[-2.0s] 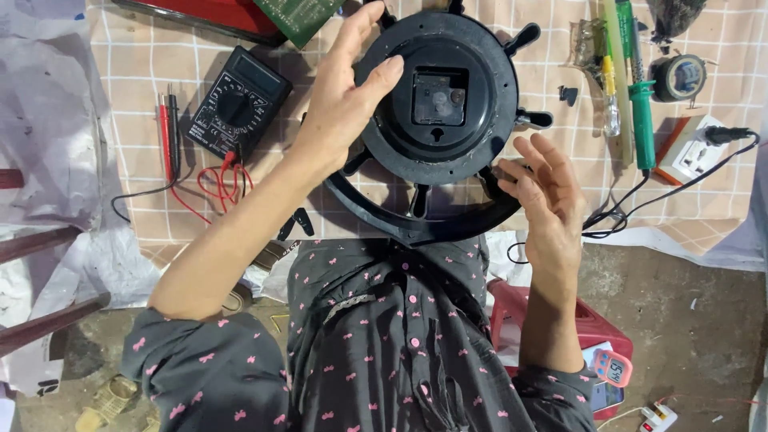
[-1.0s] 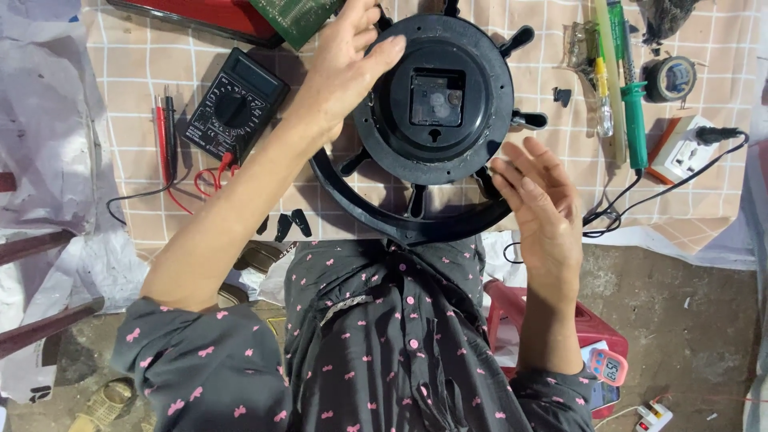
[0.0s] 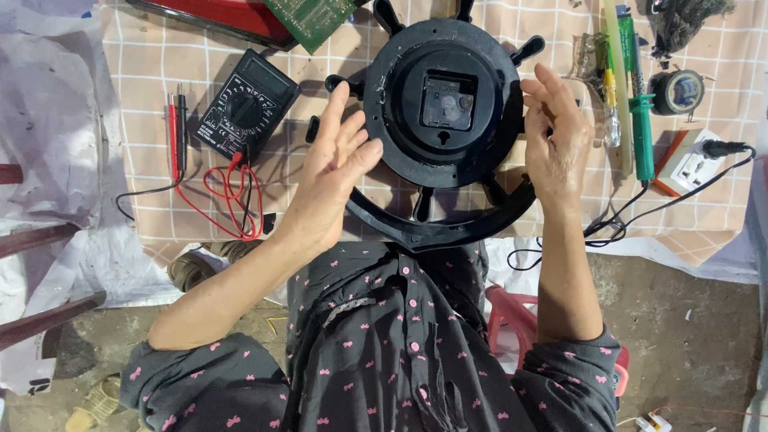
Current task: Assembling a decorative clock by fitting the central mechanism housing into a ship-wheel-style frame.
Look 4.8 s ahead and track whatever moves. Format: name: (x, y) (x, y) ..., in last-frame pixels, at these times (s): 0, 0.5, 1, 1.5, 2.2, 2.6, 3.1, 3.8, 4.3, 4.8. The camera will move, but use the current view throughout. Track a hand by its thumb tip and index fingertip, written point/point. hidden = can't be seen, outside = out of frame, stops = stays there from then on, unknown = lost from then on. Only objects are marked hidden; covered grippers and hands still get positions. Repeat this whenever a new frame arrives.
round black clock mechanism housing: (444, 103) (444, 100) (442, 99) (439, 88) (445, 99) stops
left hand: (380, 143)/(341, 86) (369, 103)/(364, 73) (365, 90)/(370, 72) (357, 71)/(372, 53) (373, 71)/(390, 60) (375, 66)/(388, 57) (375, 69)/(389, 60) (372, 63)/(389, 66) (372, 62)/(385, 56) (381, 77)/(383, 48)
right hand: (540, 105)/(540, 65) (541, 103)/(530, 73) (558, 106)/(547, 85) (590, 147)/(579, 129) (575, 153)/(567, 137) (540, 159)/(528, 140) (536, 156)/(525, 143) (527, 166)/(521, 141) (523, 163)/(517, 143) (498, 165)/(515, 141)

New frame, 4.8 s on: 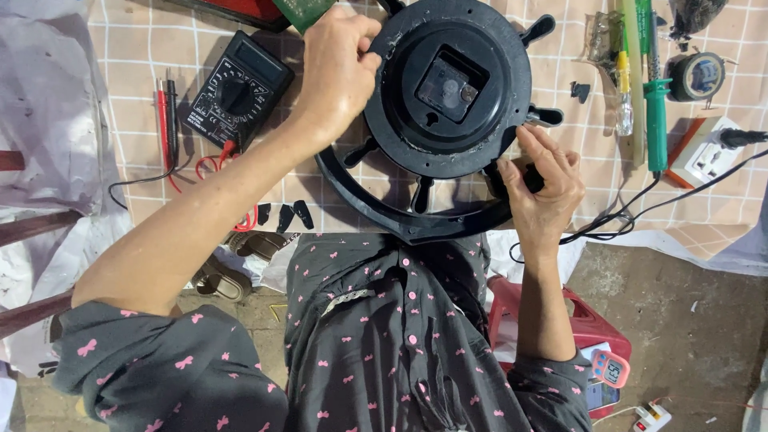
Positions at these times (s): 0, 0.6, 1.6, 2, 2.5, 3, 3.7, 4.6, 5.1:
left hand: (377, 61)/(379, 29) (396, 168)/(366, 36) (394, 170)/(369, 42) (391, 171)/(367, 44) (392, 173)/(369, 50) (392, 173)/(367, 53) (395, 131)/(369, 47) stops
right hand: (499, 155)/(518, 130) (482, 164)/(531, 107) (478, 162)/(530, 107) (478, 160)/(527, 108) (472, 163)/(522, 105) (473, 164)/(524, 107) (477, 159)/(525, 107) (477, 159)/(527, 108) (480, 156)/(530, 103)

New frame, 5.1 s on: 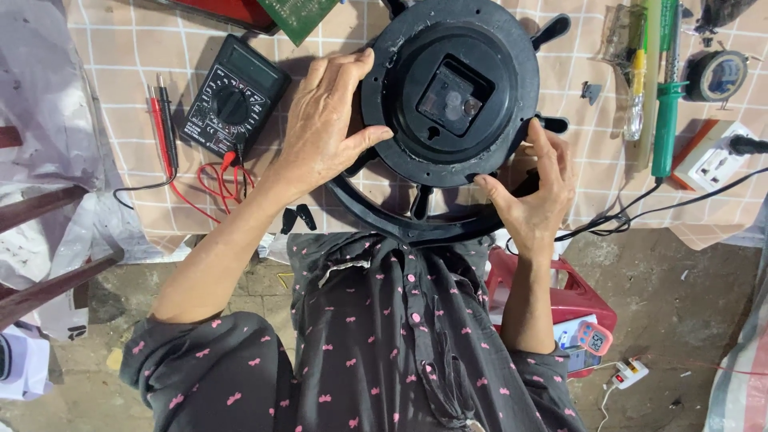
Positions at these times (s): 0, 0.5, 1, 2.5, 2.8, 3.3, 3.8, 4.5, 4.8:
left hand: (393, 136)/(369, 56) (388, 122)/(366, 62) (381, 91)/(376, 41) (379, 105)/(372, 41) (377, 104)/(369, 40) (377, 101)/(368, 46) (369, 97)/(387, 67) (431, 126)/(434, 82) (488, 162)/(498, 106)
right hand: (477, 174)/(531, 122) (479, 176)/(535, 122) (479, 181)/(538, 121) (481, 171)/(533, 112) (481, 170)/(531, 115) (478, 175)/(528, 121) (478, 177)/(537, 117) (528, 171)/(581, 138) (632, 161)/(661, 147)

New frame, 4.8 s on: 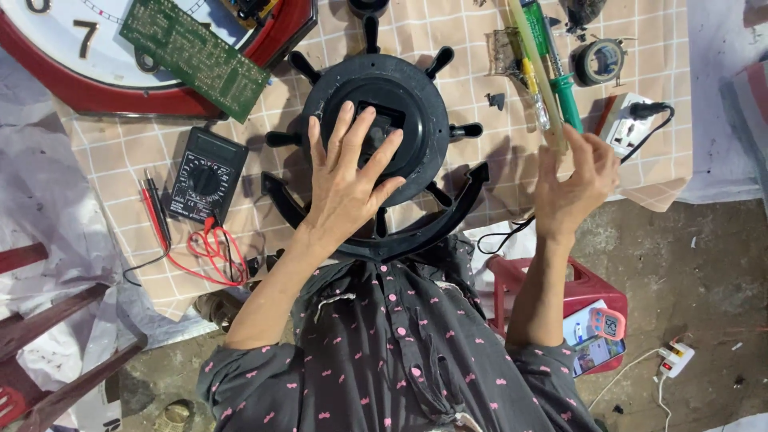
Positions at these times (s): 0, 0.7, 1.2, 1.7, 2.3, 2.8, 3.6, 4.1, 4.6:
green-handled soldering iron: (566, 98) (556, 92) (552, 89) (572, 89) (523, 76) (531, 76) stops
long yellowish glue stick: (538, 70) (529, 60) (530, 58) (551, 50) (491, 38) (457, 67) stops
left hand: (410, 174)/(400, 129) (357, 197)/(339, 167) (343, 203)/(327, 176) (333, 201)/(317, 175) (324, 201)/(310, 178) (318, 206)/(306, 183) (332, 200)/(326, 181) (341, 183)/(340, 165) (373, 173)/(375, 153)
right hand: (547, 145)/(563, 128) (526, 115)/(571, 63) (524, 113)/(571, 53) (547, 102)/(590, 59) (503, 79)/(535, 64) (558, 48)/(556, 43) (568, 57)/(567, 48) (566, 54)/(565, 45) (556, 106)/(557, 105)

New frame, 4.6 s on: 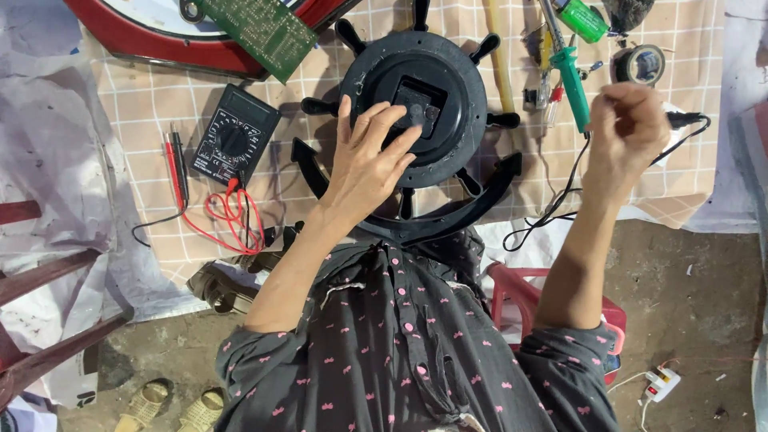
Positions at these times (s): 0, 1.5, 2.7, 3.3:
left hand: (409, 150)/(416, 128) (413, 155)/(375, 77) (402, 178)/(373, 77) (401, 179)/(367, 79)
right hand: (600, 100)/(602, 99) (481, 132)/(478, 129) (481, 123)/(484, 124) (480, 122)/(482, 122)

